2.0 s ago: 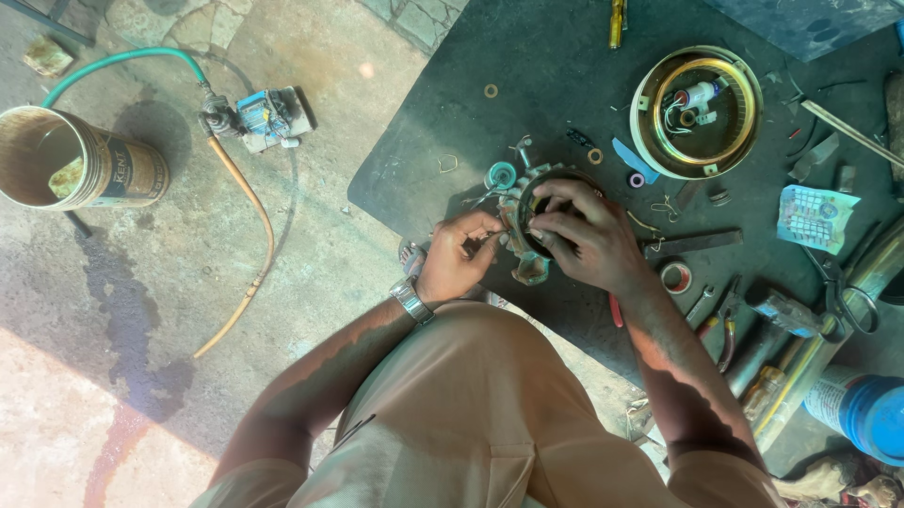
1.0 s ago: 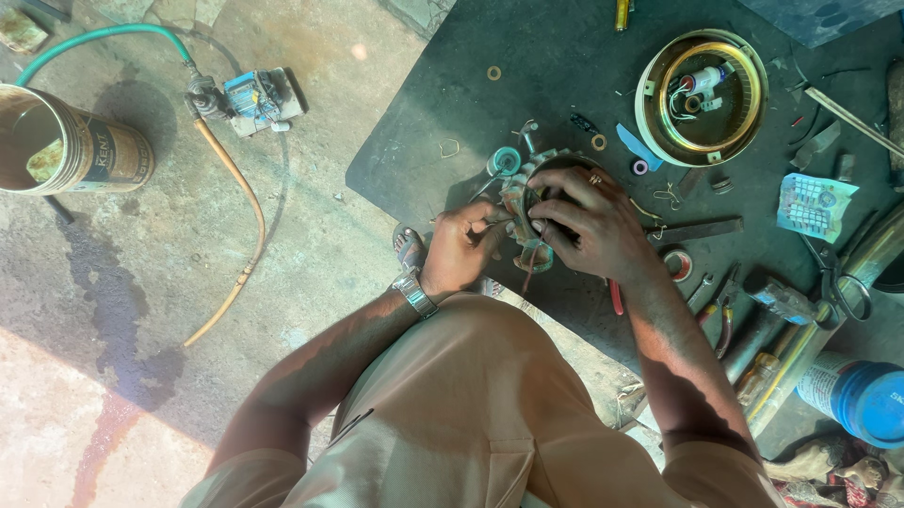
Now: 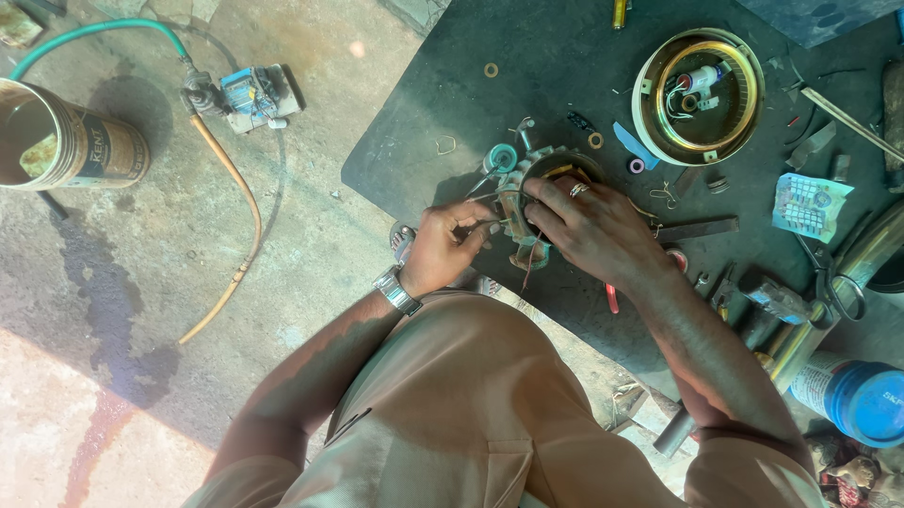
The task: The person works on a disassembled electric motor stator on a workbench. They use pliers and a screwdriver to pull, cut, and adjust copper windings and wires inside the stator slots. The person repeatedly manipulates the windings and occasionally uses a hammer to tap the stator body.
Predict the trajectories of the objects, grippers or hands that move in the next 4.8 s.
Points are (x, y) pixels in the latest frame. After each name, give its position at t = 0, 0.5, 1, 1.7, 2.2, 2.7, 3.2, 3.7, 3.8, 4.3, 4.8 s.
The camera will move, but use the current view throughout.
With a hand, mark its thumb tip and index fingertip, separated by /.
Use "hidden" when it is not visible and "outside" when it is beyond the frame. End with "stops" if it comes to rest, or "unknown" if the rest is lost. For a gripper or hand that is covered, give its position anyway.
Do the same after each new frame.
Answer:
thin yellow lead wire: hidden hidden (536, 207) (551, 185) (568, 193) (588, 212) (610, 225) (612, 235) (618, 244) (619, 226) (601, 215)
lead wire with yellow sleeve: hidden hidden hidden hidden hidden (571, 164) (571, 164) (571, 164) (572, 160) (543, 155) (528, 166)
left hand: (486, 229)/(496, 218) (486, 230)/(499, 220) (490, 231)/(495, 224) (490, 215)/(502, 204) (537, 203)/(536, 186) (506, 261)/(513, 256) (515, 214)/(539, 180) (581, 211)/(585, 198) (548, 159)/(554, 156) (469, 138)/(466, 141) (467, 197)/(471, 199)
right hand: (550, 222)/(536, 208) (560, 229)/(530, 217) (551, 208)/(544, 198) (557, 182)/(563, 176) (587, 194)/(587, 183) (615, 215)/(617, 205) (645, 217)/(646, 232) (675, 256)/(667, 242) (686, 269)/(674, 254) (696, 277)/(685, 261) (622, 244)/(625, 226)

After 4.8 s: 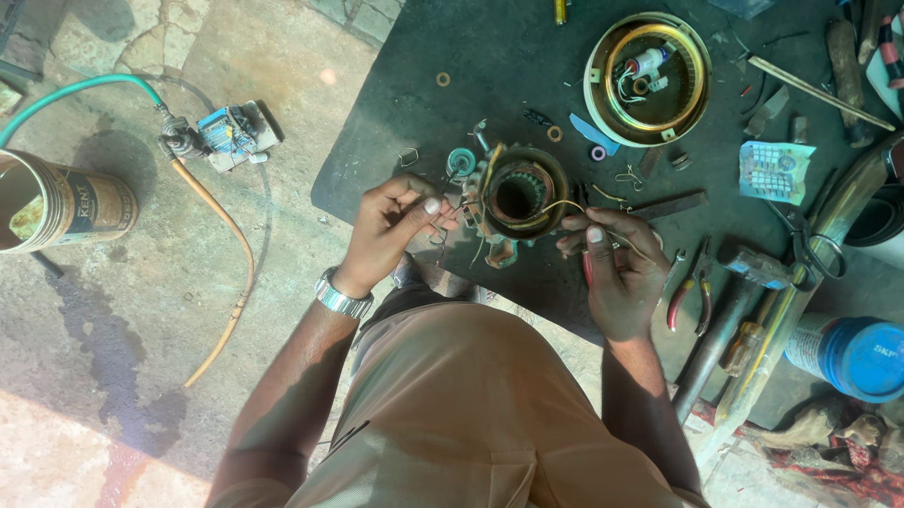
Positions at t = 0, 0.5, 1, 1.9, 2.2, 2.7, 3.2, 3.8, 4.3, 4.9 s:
red and yellow handled cutting pliers: (585, 233) (585, 233) (585, 233) (585, 233) (585, 233) (585, 233) (585, 233) (585, 233) (585, 233) (607, 229)
thin yellow lead wire: (568, 203) (572, 237) (588, 231) (579, 249) (568, 260) (568, 271) (581, 266) hidden hidden (516, 285)
lead wire with yellow sleeve: (490, 164) (508, 155) (490, 187) (496, 217) (492, 234) (485, 236) (484, 244) (504, 250) (528, 226) (489, 162)
left hand: (433, 202)/(438, 204) (496, 170)/(495, 139) (483, 157)/(486, 149) (482, 201)/(506, 187) (482, 230)/(489, 221) (470, 216)/(475, 202) (497, 218)/(509, 201) (510, 223)/(505, 220) (522, 227)/(519, 222) (526, 252)/(527, 246)
right hand: (593, 230)/(593, 212) (595, 254)/(598, 237) (602, 256)/(607, 246) (631, 262)/(653, 264) (627, 279)/(656, 286) (632, 294)/(660, 302) (638, 287)/(661, 289) (712, 313)/(722, 312) (599, 266)/(635, 236) (590, 258)/(614, 223)

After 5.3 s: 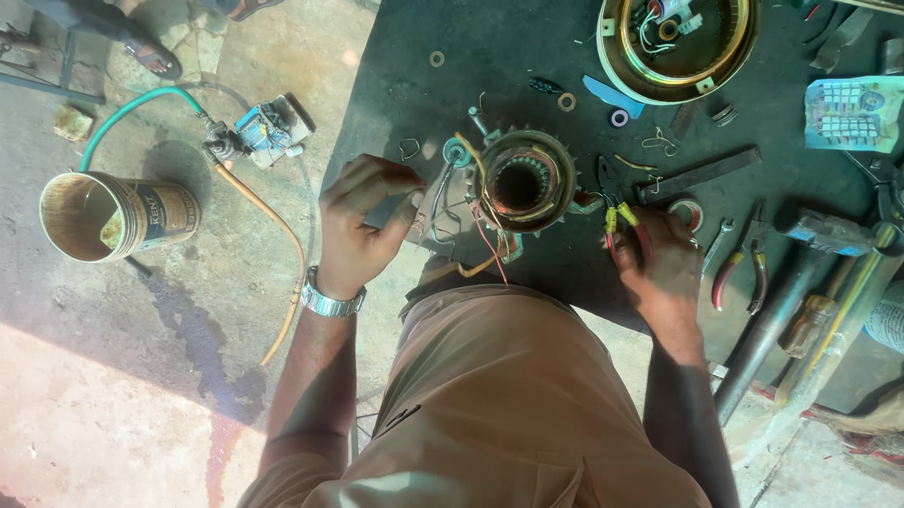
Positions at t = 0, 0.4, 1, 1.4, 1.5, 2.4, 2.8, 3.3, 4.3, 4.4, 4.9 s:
red and yellow handled cutting pliers: (617, 214) (584, 254) stops
thin yellow lead wire: (473, 270) (439, 281) (545, 256) (556, 257) (564, 257) (557, 251) stops
left hand: (416, 196)/(416, 192) (468, 235)/(481, 230) (434, 163)/(438, 157) (445, 134)/(449, 133) (437, 142)/(443, 141) (409, 137)/(429, 148) (424, 176)/(429, 155) (390, 149)/(371, 99) (468, 204)/(472, 191) stops
right hand: (616, 235)/(630, 207) (486, 296)/(479, 266) (571, 270)/(563, 243) (601, 265)/(590, 237) (603, 267)/(592, 238) (540, 496)/(538, 463) (527, 499)/(527, 464) outside/(587, 501) (524, 182)/(509, 165) (526, 184)/(513, 167) (519, 174)/(509, 164)

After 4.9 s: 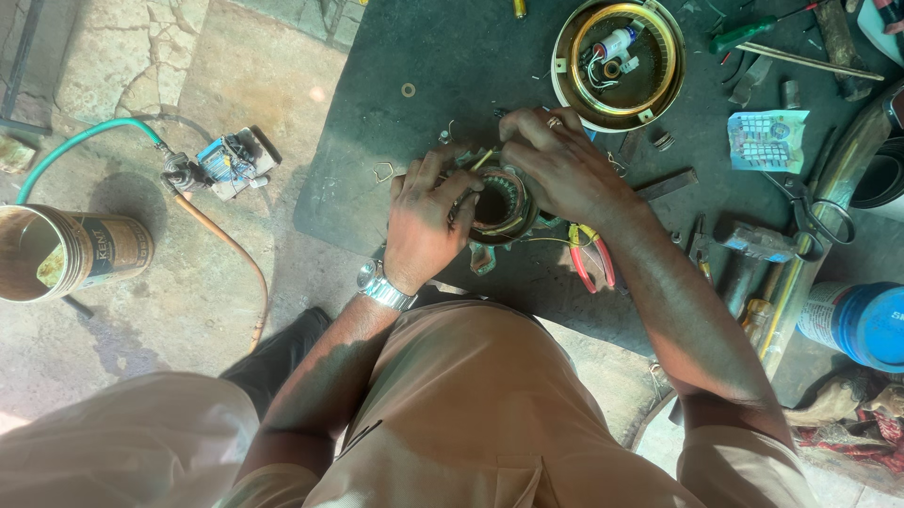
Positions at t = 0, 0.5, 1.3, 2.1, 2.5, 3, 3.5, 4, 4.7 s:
short yellow insulation sleeve: hidden hidden hidden (538, 224) (712, 273) (615, 280) (608, 272) (620, 276) (657, 247)
left hand: (471, 202)/(476, 188) (470, 200)/(475, 186) (487, 185)/(498, 151) (478, 181)/(500, 144) (479, 181)/(500, 142) (546, 231)/(531, 223) (536, 211)/(536, 207) (537, 211)/(538, 206) (530, 206)/(559, 194)
right hand: (521, 175)/(513, 165) (547, 183)/(541, 176) (531, 211)/(512, 178) (539, 236)/(557, 228) (742, 264)/(718, 274) (633, 290)/(636, 285) (626, 284)/(626, 275) (636, 287)/(637, 278) (679, 259)/(679, 243)

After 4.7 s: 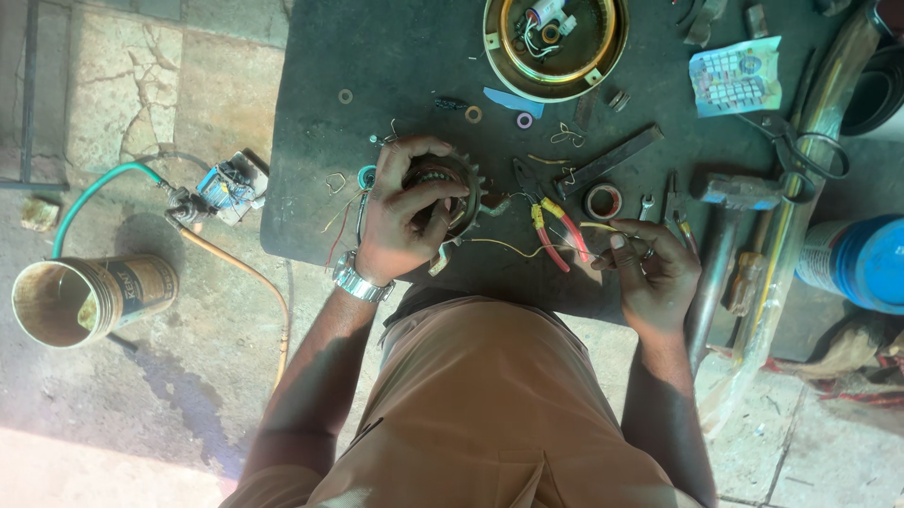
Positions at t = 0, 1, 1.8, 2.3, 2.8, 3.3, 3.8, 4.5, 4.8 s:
red and yellow handled cutting pliers: (544, 212) (544, 212) (539, 212) (647, 239) (610, 290) (468, 281) (447, 258) (455, 272) (466, 289)
short yellow insulation sleeve: (597, 226) (591, 207) (589, 223) (588, 232) stops
left hand: (440, 208)/(461, 192) (461, 217)/(450, 195) (457, 186)/(453, 182) (461, 210)/(460, 197) (442, 203)/(443, 194) (443, 210)/(441, 199) (440, 215)/(443, 205) (433, 219)/(439, 210) (439, 226)/(444, 218)
right hand: (617, 237)/(615, 220) (608, 222)/(603, 203) (539, 252)/(557, 207) (643, 268)/(633, 229) (617, 308)/(592, 259) (493, 293)/(485, 291) (472, 264)/(452, 273) (433, 284)/(435, 278) (435, 297)/(439, 285)

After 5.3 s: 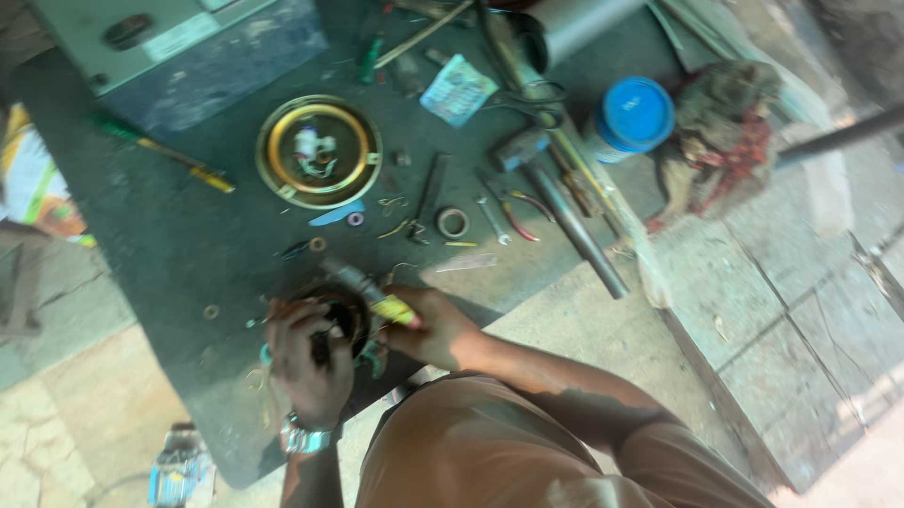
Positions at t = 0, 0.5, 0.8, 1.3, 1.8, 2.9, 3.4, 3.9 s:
red and yellow handled cutting pliers: (388, 306) (452, 280) (446, 277) (399, 285) (244, 354) stops
thin yellow lead wire: (391, 298) (391, 298) (391, 298) (391, 298) (329, 354) (319, 344) (337, 335) (339, 335)
left hand: (329, 332)/(325, 322) (363, 287)/(357, 258) (321, 308)/(307, 291) (315, 387)/(298, 371) (294, 406)/(292, 402) (332, 375)/(325, 361) (336, 354)/(324, 336) (319, 333)/(318, 328)
right hand: (385, 339)/(377, 319) (472, 303)/(467, 295) (479, 293)/(471, 274) (453, 271)/(442, 248) (365, 340)/(357, 332) (344, 320)/(330, 316) (359, 322)/(345, 312) (366, 337)/(361, 330)

